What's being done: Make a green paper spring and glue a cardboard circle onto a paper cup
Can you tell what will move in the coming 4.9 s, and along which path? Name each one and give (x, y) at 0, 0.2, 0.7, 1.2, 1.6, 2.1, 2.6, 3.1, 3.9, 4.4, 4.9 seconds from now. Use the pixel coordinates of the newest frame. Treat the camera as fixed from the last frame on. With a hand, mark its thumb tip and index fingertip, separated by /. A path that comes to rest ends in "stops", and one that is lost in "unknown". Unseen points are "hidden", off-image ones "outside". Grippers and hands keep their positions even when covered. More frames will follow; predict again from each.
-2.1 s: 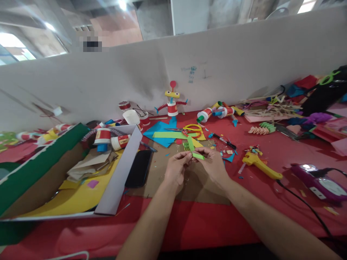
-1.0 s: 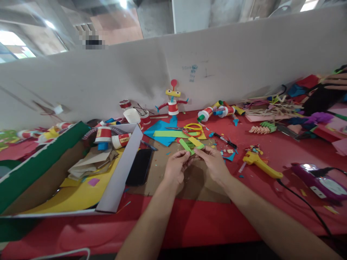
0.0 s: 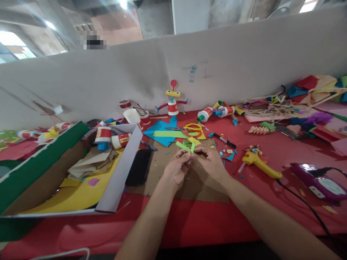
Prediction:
right hand: (192, 154)/(191, 153) (192, 153)/(191, 153) (193, 151)/(192, 155) (196, 148)/(195, 154) (194, 151)/(192, 151) (195, 152)/(195, 152) (193, 155)/(191, 149) (195, 152)/(194, 152) stops

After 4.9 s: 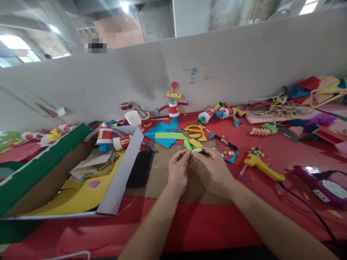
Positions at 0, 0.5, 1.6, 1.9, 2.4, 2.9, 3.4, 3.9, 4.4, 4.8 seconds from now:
right hand: (195, 154)/(192, 151) (197, 151)/(197, 156) (190, 159)/(191, 150) (192, 158)/(191, 155) (196, 157)/(190, 154) (197, 157)/(189, 153) (198, 159)/(189, 154) (194, 159)/(189, 155) (196, 158)/(190, 156) (191, 156)/(190, 158)

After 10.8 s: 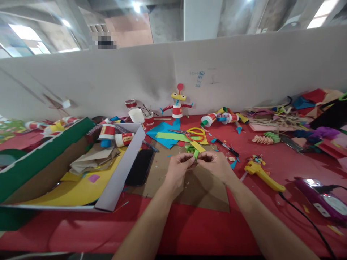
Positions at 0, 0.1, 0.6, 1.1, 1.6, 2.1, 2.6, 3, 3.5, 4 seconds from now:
left hand: (198, 158)/(195, 156) (197, 158)/(195, 157) (193, 157)/(189, 156) (195, 156)/(189, 159) (195, 156)/(191, 156) (193, 156)/(189, 152) (194, 157)/(189, 157) stops
right hand: (198, 160)/(196, 161) (197, 160)/(196, 159) (195, 157)/(195, 158) (196, 157)/(196, 160) (196, 156)/(196, 157) (197, 159)/(192, 155) (199, 158)/(192, 155) (194, 159)/(193, 156) stops

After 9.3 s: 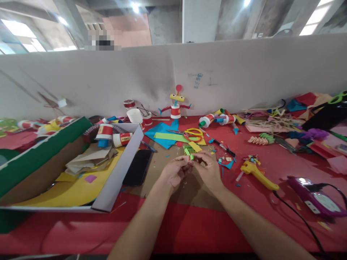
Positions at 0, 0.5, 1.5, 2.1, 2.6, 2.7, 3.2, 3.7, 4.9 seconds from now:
left hand: (191, 160)/(188, 160) (189, 157)/(186, 154) (185, 157)/(186, 149) (185, 155)/(184, 149) (190, 154)/(188, 152) (191, 155)/(190, 154) (195, 158)/(194, 158) (193, 160)/(189, 157) (189, 159)/(190, 158)
right hand: (191, 160)/(191, 155) (193, 159)/(189, 156) (258, 174)/(260, 170) (260, 173)/(260, 167) (190, 158)/(191, 151) (189, 157)/(190, 154) (194, 157)/(193, 158) (193, 157)/(193, 159) (195, 161)/(190, 161)

